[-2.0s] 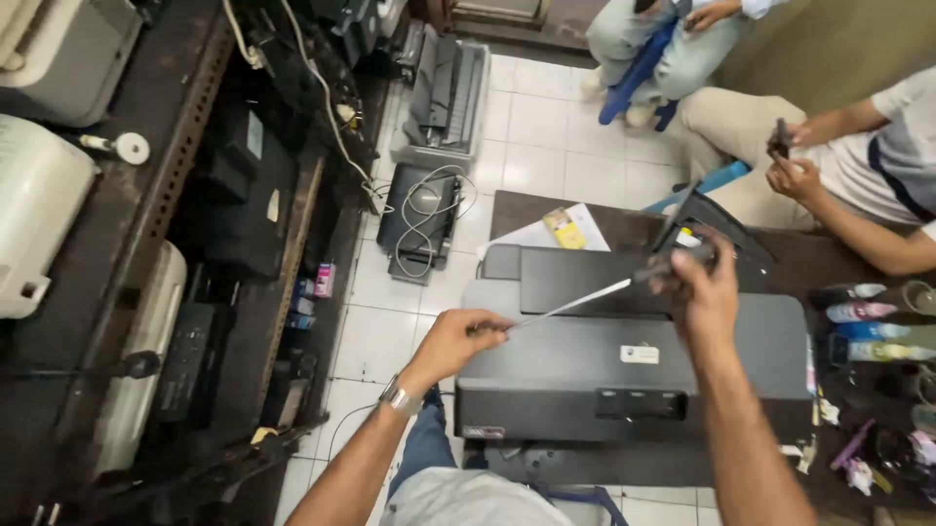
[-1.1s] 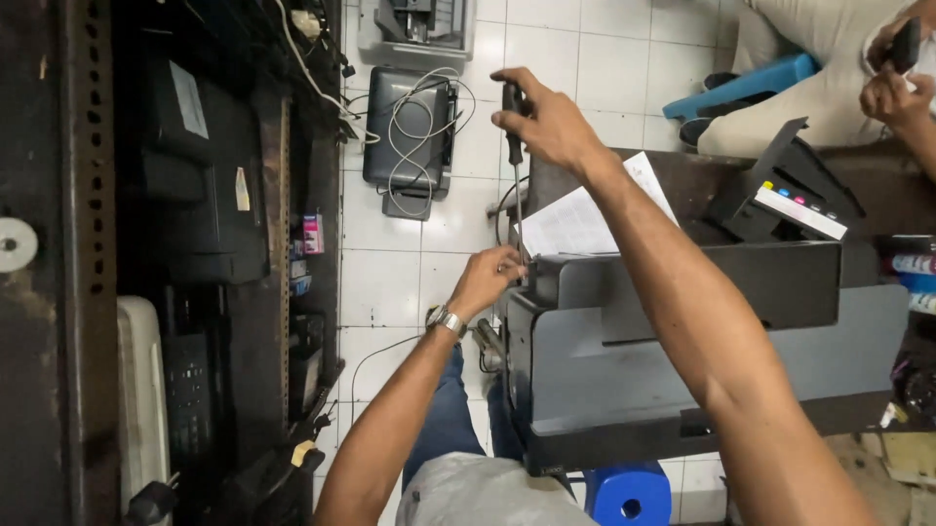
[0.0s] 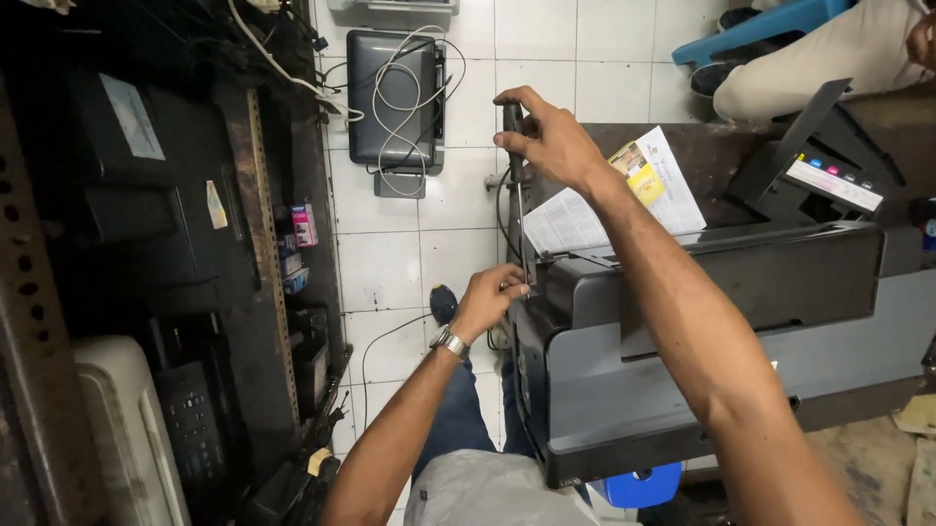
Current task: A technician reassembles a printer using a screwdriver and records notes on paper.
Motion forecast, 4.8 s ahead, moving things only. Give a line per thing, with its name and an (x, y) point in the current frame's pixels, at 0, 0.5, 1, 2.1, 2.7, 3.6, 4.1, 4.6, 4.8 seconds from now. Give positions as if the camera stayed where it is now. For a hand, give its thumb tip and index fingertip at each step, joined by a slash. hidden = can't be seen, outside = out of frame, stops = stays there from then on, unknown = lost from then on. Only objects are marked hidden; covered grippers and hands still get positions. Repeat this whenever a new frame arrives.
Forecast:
long black-handled screwdriver: (518, 184) (519, 184) (517, 189) (528, 187) (529, 189) (520, 188) (530, 189) stops
left hand: (527, 287)/(525, 282) (531, 292)/(528, 287) (528, 290)/(528, 287) (529, 283)/(534, 282) (528, 284)/(532, 281) (534, 281)/(533, 290) (529, 285)/(531, 297) (558, 374)/(520, 302) (568, 380)/(519, 302)
right hand: (497, 138)/(497, 106) (500, 139)/(500, 109) (510, 132)/(492, 108) (519, 134)/(499, 102) (520, 133)/(504, 98) (492, 130)/(495, 109) (512, 149)/(536, 132) (521, 161)/(523, 133) (518, 157)/(542, 145)

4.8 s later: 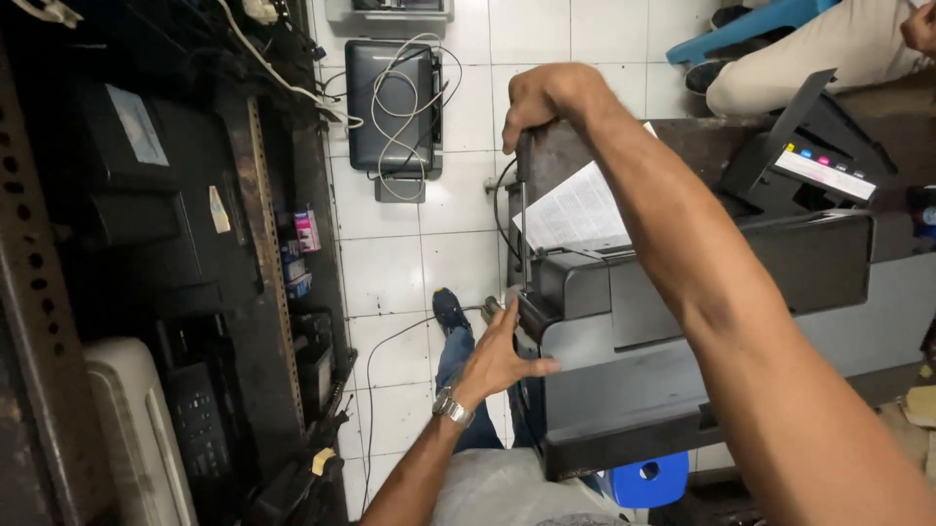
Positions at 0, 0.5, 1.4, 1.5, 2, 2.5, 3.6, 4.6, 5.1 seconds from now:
long black-handled screwdriver: (522, 187) (522, 192) (519, 189) (516, 182) (712, 214) (761, 488) outside outside outside
left hand: (560, 369)/(512, 296) (559, 365)/(512, 297) (547, 356)/(508, 295) (549, 355)/(510, 294) (445, 386)/(431, 358) (617, 455)/(616, 463) (670, 492)/(668, 487) outside outside/(921, 254)
right hand: (504, 152)/(528, 140) (509, 167)/(534, 151) (511, 152)/(517, 142) (518, 140)/(512, 130) (745, 183)/(774, 204) (845, 501)/(842, 494) outside outside outside

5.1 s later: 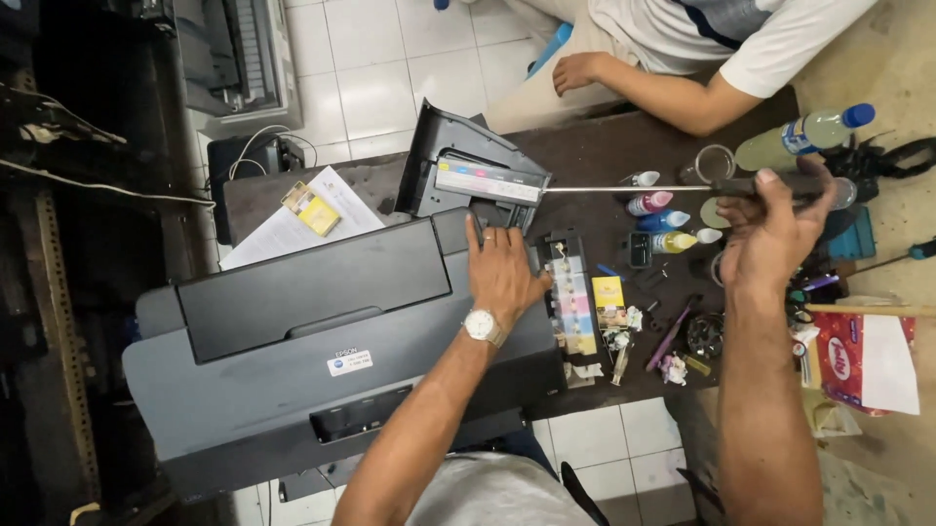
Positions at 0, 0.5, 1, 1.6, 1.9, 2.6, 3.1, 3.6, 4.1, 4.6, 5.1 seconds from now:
long black-handled screwdriver: (699, 187) (664, 148) (552, 123) (491, 148) (484, 159) (481, 167) (472, 167) (477, 168) (490, 167) (509, 152) (482, 166)
left hand: (557, 277)/(514, 245) (555, 278)/(520, 251) (559, 300)/(534, 250) (546, 338)/(540, 300) (546, 337)/(540, 300) (544, 335)/(540, 300) (543, 334)/(540, 299) (541, 333)/(536, 298) (547, 344)/(540, 304) (549, 347)/(540, 306) (562, 398)/(540, 315)
right hand: (766, 174)/(803, 163) (714, 116)/(755, 96) (554, 75)/(567, 39) (477, 106)/(474, 84) (470, 123)/(465, 102) (467, 131)/(463, 109) (443, 131)/(454, 114) (458, 110)/(453, 114) (464, 121)/(475, 127) (513, 109)/(508, 102) (456, 146)/(479, 119)

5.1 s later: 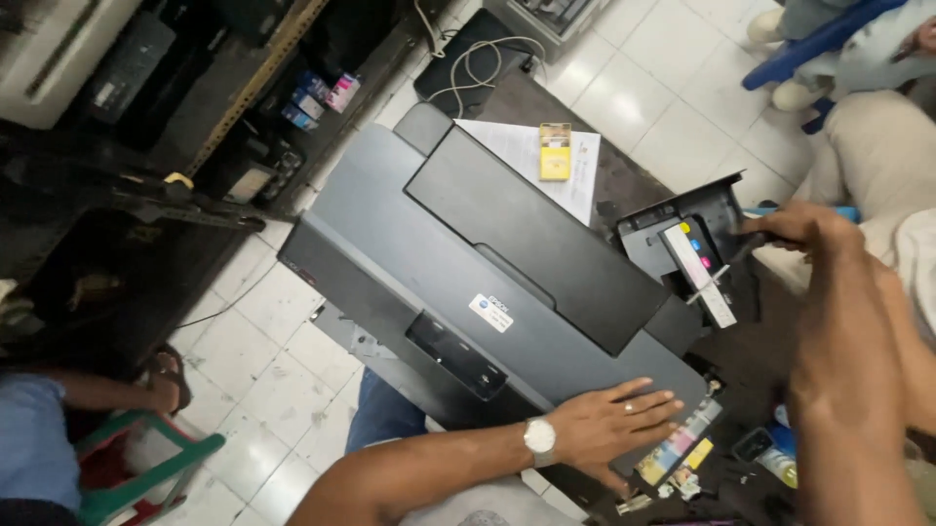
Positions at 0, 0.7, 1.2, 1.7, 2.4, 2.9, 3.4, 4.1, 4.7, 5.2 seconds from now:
long black-handled screwdriver: (730, 263) (726, 265) (723, 256) (734, 253) (737, 250) (733, 251) outside outside (657, 458) (667, 450)
left hand: (624, 499)/(681, 428) (600, 500)/(670, 432) (601, 497)/(668, 433) (622, 434)/(657, 414) (622, 408)/(650, 398) (607, 467)/(666, 426) (607, 487)/(631, 462) (400, 445)/(432, 444) (525, 454)/(543, 380) (523, 437)/(541, 367)
right hand: (729, 228)/(778, 230) (748, 242)/(754, 237) (718, 226)/(740, 247) (744, 227)/(733, 231) (773, 264)/(756, 219) (737, 230)/(758, 219) outside outside (636, 477)/(655, 477) (633, 468)/(669, 463)

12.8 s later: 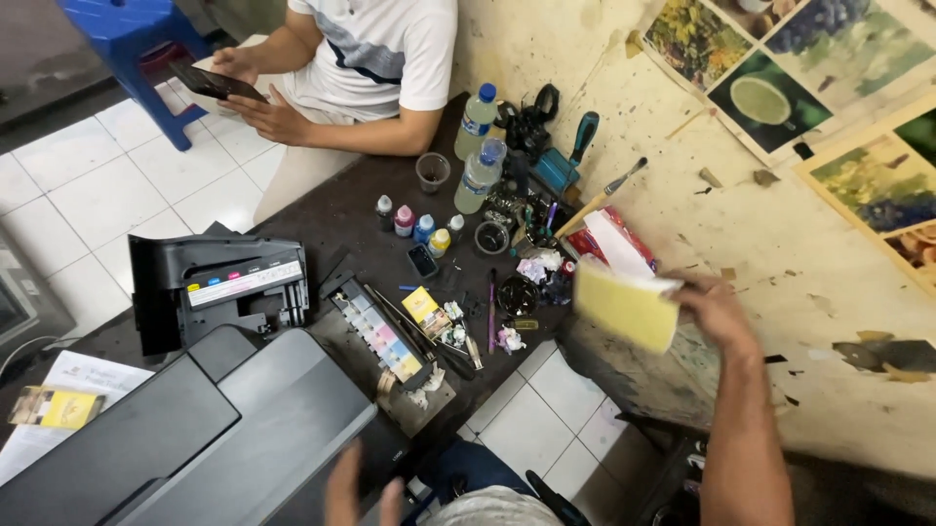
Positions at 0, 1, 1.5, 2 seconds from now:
yellow notepad: (626, 304) outside outside outside
left hand: (399, 481)/(358, 440) outside outside outside
right hand: (665, 296)/(658, 274) (553, 206)/(561, 208) unknown

